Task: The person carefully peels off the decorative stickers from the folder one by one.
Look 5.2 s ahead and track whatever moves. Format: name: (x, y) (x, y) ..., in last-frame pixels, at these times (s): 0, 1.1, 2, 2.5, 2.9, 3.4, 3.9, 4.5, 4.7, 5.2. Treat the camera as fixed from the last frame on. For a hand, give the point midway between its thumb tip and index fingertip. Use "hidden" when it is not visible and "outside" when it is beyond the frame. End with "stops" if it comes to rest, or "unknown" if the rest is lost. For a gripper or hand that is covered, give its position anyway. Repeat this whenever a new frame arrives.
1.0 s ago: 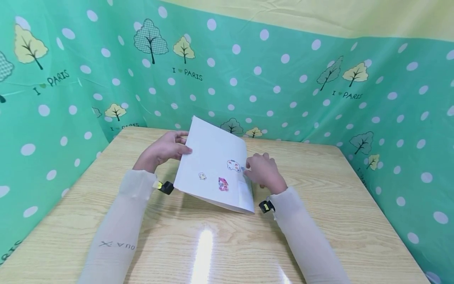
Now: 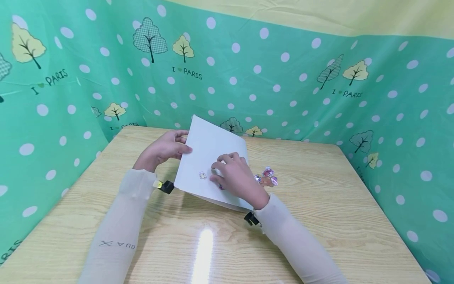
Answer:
right hand: (208, 175) (202, 177) (230, 161) (267, 163) (275, 167) (267, 175) (261, 169) (231, 181) (225, 186) (221, 189)

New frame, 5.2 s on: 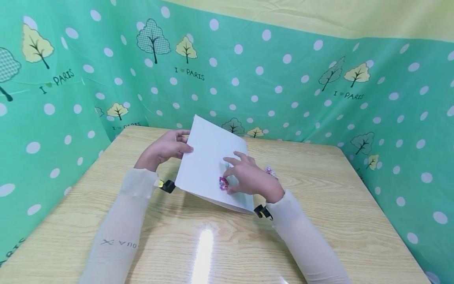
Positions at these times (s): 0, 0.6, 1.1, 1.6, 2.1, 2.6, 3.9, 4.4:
pink cartoon sticker: (223, 183) (223, 182) (223, 180) (228, 174) (240, 167) (255, 162) hidden hidden
right hand: (223, 189) (223, 189) (225, 185) (230, 177) (243, 169) (257, 165) (260, 179) (245, 168)

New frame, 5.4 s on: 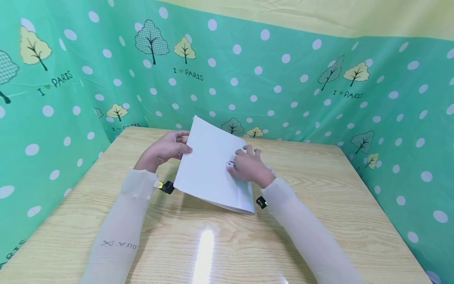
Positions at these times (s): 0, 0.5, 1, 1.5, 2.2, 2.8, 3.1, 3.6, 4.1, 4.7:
white patterned cartoon sticker: (231, 165) (230, 165) (230, 164) (230, 161) (238, 161) (257, 160) (259, 167) (258, 169) (257, 169) hidden
right hand: (230, 171) (228, 171) (227, 167) (228, 164) (236, 158) (257, 162) (260, 168) (259, 175) (254, 171) (241, 171)

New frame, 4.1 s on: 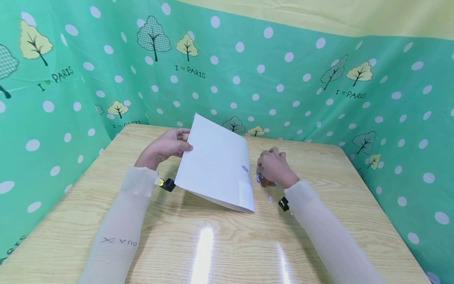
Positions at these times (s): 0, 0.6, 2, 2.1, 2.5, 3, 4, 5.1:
right hand: (256, 170) (243, 170) (241, 169) (242, 169) (243, 167) (251, 162) (269, 173) (257, 166)

